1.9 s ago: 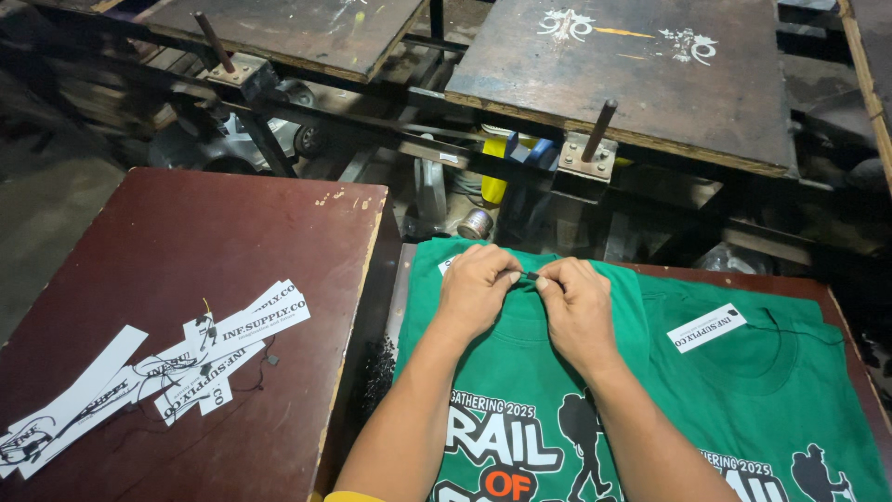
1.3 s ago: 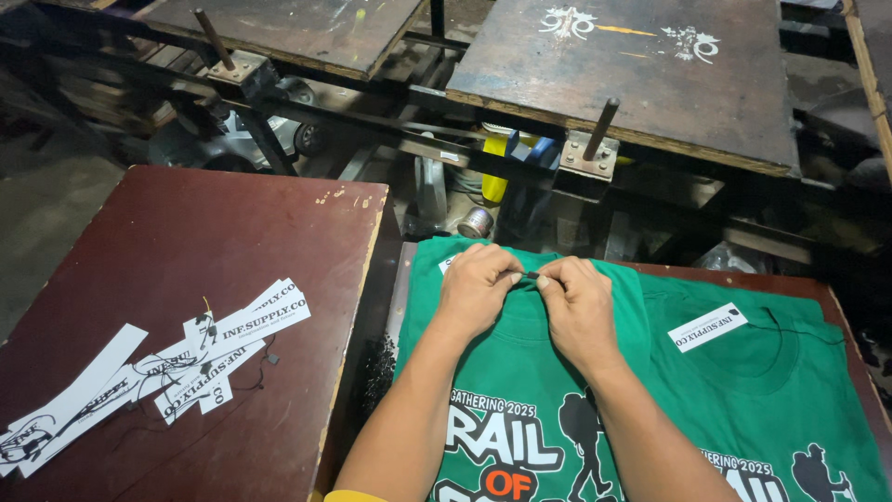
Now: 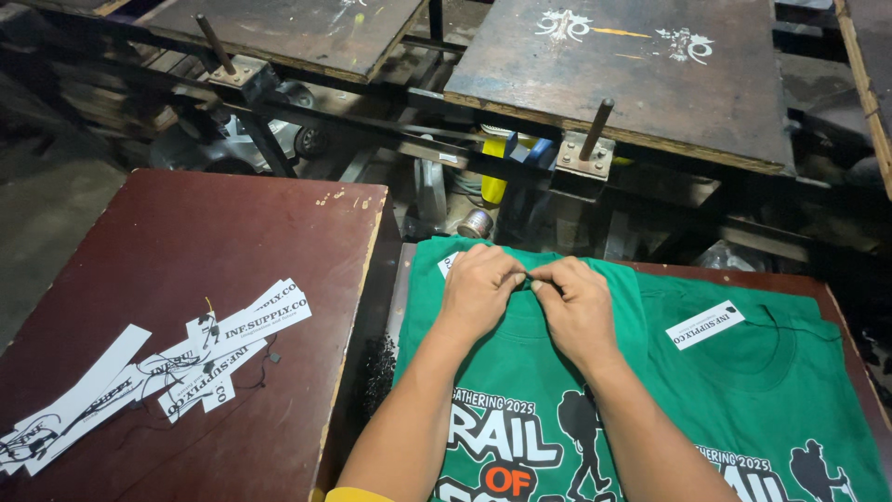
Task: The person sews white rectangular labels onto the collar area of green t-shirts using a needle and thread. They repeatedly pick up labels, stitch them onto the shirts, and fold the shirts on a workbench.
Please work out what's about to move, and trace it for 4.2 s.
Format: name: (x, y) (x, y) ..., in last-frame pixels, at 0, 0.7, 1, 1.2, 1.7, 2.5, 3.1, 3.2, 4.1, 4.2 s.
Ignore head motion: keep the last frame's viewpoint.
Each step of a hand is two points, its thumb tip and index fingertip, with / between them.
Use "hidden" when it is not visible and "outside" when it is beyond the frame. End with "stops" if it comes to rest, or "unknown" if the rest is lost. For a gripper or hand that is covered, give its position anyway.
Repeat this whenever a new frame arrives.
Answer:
left hand: (523, 274)/(522, 273) (520, 273)/(517, 271) (527, 269)/(521, 272) (525, 270)/(519, 271) (532, 277)/(528, 275) (521, 247)/(525, 247) (544, 260)/(541, 254) (551, 274)/(551, 268) (645, 488)/(616, 435) outside/(620, 455)
right hand: (534, 283)/(531, 279) (537, 284)/(547, 275) (537, 284)/(548, 275) (538, 284)/(548, 274) (540, 284)/(546, 271) (571, 258)/(573, 262) (672, 287)/(669, 293) (683, 295)/(679, 299) (686, 319)/(675, 317) (685, 338)/(676, 337)

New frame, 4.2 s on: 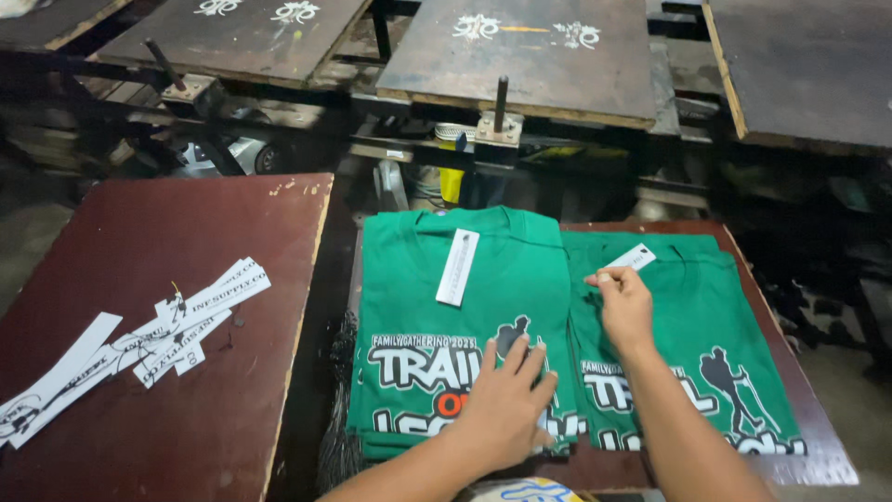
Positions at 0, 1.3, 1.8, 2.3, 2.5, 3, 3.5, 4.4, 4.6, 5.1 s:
green printed t-shirt: (466, 328) (460, 323) (470, 317) (483, 307) (542, 295) (677, 349) (666, 350) hidden hidden hidden
left hand: (551, 436)/(550, 371) (500, 376)/(505, 351) (466, 431)/(465, 398) (440, 400)/(449, 384) (505, 392)/(520, 369) (661, 426)/(673, 395) (632, 447)/(631, 419) (180, 308)/(180, 300) (191, 315)/(184, 310) (185, 320)/(184, 298)
right hand: (602, 275)/(596, 277) (584, 245)/(580, 228) (548, 254)/(558, 222) (546, 253)/(562, 210) (597, 230)/(613, 182) (735, 291)/(742, 259) (727, 306)/(735, 259) (286, 285)/(270, 268) (259, 291)/(254, 271) (264, 294)/(258, 274)

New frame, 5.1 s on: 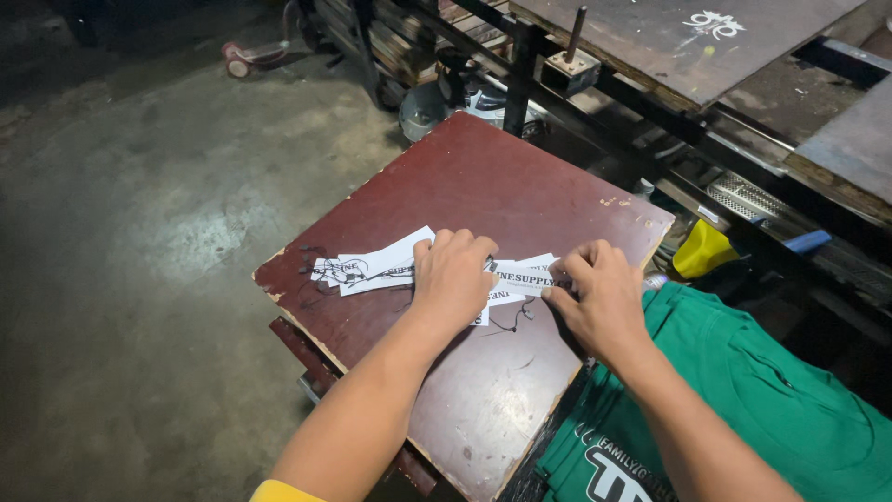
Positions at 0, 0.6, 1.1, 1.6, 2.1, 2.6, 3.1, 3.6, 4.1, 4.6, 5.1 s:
green printed t-shirt: (725, 418) (725, 418) (725, 418) (725, 418) (725, 418) (725, 418) (725, 418) (734, 489) stops
white label with black string: (521, 279) (526, 272) (545, 267) outside (740, 345) (693, 351) stops
left hand: (483, 276)/(491, 256) (486, 273)/(492, 255) (520, 249)/(515, 249) (808, 272)/(800, 273) (684, 346)/(687, 345) (845, 461)/(868, 437) (828, 436)/(816, 435) (797, 357)/(798, 363) (778, 360)/(777, 367) (776, 357)/(774, 364) (787, 378)/(777, 383)
right hand: (549, 294)/(557, 274) (564, 279)/(565, 272) (582, 273)/(579, 264) outside/(839, 320) (830, 454)/(818, 446) (854, 449)/(839, 417) (843, 433)/(839, 386) (808, 388)/(808, 381) (779, 378)/(798, 388) (780, 379)/(794, 386) (811, 378)/(817, 382)

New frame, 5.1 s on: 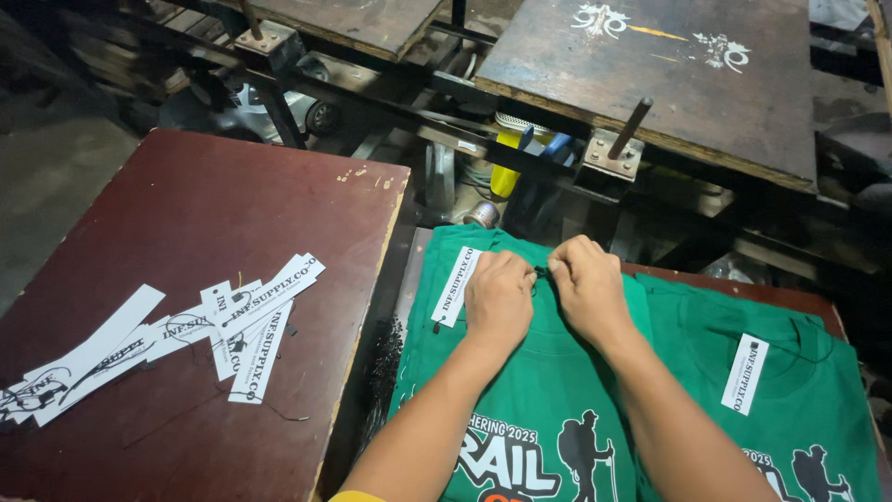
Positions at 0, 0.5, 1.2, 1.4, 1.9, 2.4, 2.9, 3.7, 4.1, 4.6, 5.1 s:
right hand: (550, 264)/(555, 265) (540, 269)/(542, 270) (541, 274)/(550, 279) (543, 271)/(548, 275) (538, 274)/(544, 277) (554, 287)/(559, 271) (550, 279)/(555, 284) (554, 275)/(558, 281) stops

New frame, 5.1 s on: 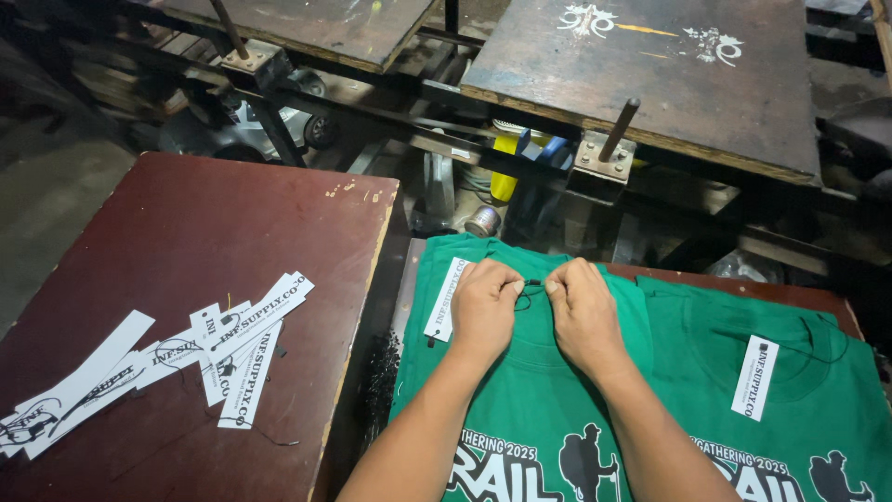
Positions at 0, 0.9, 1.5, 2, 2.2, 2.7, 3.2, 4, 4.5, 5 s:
left hand: (521, 283)/(520, 286) (525, 286)/(525, 286) (528, 281)/(527, 278) (518, 272)/(525, 267) (519, 279)/(522, 271) (526, 284)/(527, 281) (521, 278)/(520, 271) (528, 285)/(517, 282) (523, 276)/(516, 282) (534, 280)/(526, 282)

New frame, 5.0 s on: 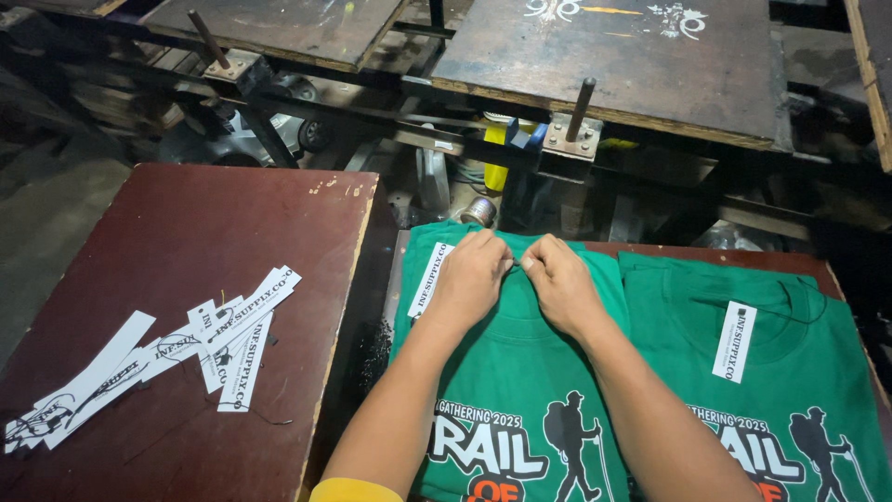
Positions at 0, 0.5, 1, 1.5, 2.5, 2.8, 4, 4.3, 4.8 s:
left hand: (510, 261)/(502, 262) (500, 252)/(506, 245) (500, 261)/(499, 255) (509, 259)/(508, 252) (540, 258)/(534, 256) (538, 250)/(536, 249) outside/(578, 479) (541, 466)/(553, 482) outside
right hand: (525, 259)/(530, 267) (525, 259)/(530, 268) (525, 260)/(530, 268) (526, 260)/(530, 266) (666, 290)/(667, 290) (668, 310)/(664, 312) (650, 368)/(640, 360) (670, 387)/(657, 379) (609, 318)/(623, 276)

